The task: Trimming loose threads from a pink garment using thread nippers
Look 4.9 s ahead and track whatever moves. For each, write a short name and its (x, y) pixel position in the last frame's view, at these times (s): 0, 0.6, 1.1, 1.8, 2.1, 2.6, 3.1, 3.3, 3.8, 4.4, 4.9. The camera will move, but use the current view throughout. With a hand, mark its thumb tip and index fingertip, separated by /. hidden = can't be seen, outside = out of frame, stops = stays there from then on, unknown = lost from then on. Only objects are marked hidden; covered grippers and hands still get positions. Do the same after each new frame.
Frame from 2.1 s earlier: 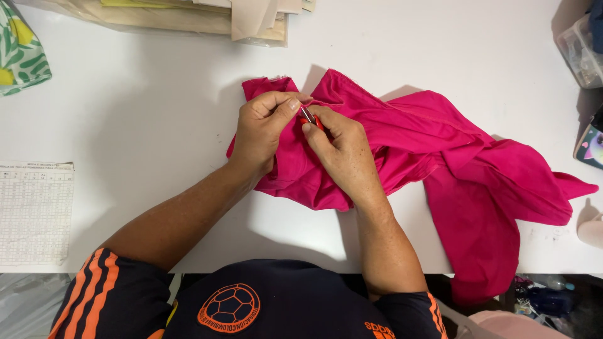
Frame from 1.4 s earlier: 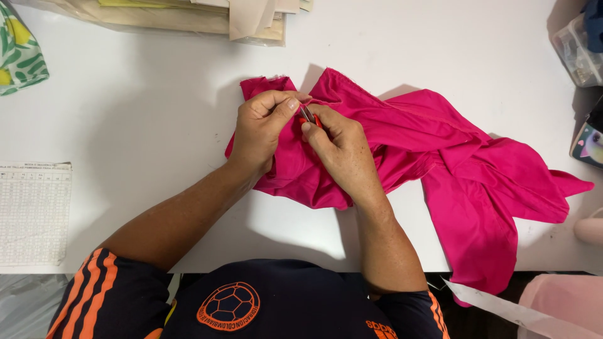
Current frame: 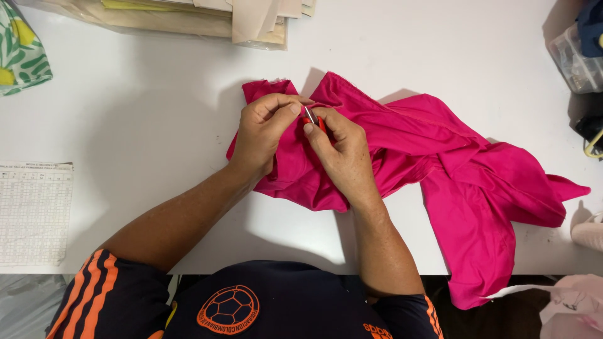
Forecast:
pink garment: (401, 153) (402, 153) (407, 153) (410, 158) (414, 158) (414, 160) (415, 159) (415, 159) (411, 157) (406, 159) (405, 158)
red thread nippers: (315, 123) (310, 127) (346, 103) (331, 125) (326, 126) (326, 126) (325, 125) (324, 125) (322, 126) (318, 129) (318, 133)
left hand: (300, 105)/(307, 104) (302, 107)/(307, 106) (305, 103)/(312, 108) (305, 102)/(314, 102) (307, 99)/(318, 102) (307, 100)/(316, 106) (308, 103)/(317, 112) (309, 103)/(317, 113) (305, 106)/(313, 113) (303, 107)/(310, 114) (304, 109)/(312, 119)
right hand: (305, 124)/(301, 122) (317, 121)/(303, 119) (326, 110)/(331, 90) (319, 127)/(313, 116) (314, 130)/(308, 119) (316, 131)/(312, 124) (314, 131)/(310, 124) (312, 130)/(309, 124) (310, 131)/(308, 123) stops

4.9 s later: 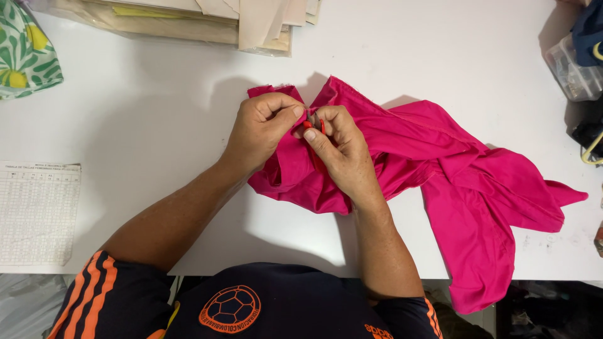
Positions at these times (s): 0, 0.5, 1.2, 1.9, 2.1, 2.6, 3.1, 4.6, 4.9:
pink garment: (402, 156) (400, 157) (402, 157) (401, 158) (401, 158) (404, 154) (403, 154) (413, 154) (415, 155)
red thread nippers: (316, 133) (317, 138) (320, 131) (325, 136) (325, 137) (337, 125) (332, 113) (330, 121) (330, 121)
left hand: (301, 110)/(309, 119) (302, 111)/(310, 118) (302, 117)/(311, 117) (302, 115)/(309, 115) (301, 116)/(308, 115) (287, 106)/(292, 106) (293, 106)/(300, 107) (297, 107)/(306, 117) (297, 109)/(305, 120)
right hand: (303, 131)/(306, 123) (310, 129)/(312, 121) (310, 129)/(314, 121) (316, 124)/(318, 115) (315, 126)/(318, 117) (330, 124)/(333, 102) (312, 113)/(310, 97) (319, 129)/(312, 116) (320, 129)/(314, 119)

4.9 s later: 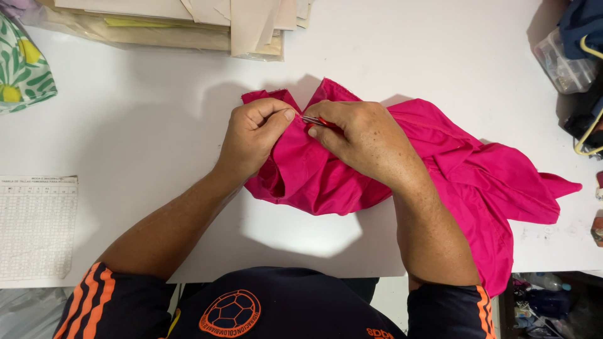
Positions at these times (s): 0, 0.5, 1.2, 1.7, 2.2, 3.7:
red thread nippers: (321, 122) (321, 125) (316, 128) (307, 133) (306, 127) (311, 132)
left hand: (289, 113)/(298, 123) (290, 115)/(299, 126) (290, 118)/(294, 130) (288, 112)/(291, 126) (286, 109)/(289, 121) (285, 112)/(289, 102)
right hand: (312, 131)/(305, 121) (311, 135)/(306, 127) (303, 140)/(302, 129) (309, 124)/(297, 128) (309, 117)/(296, 106) (294, 132)/(295, 116)

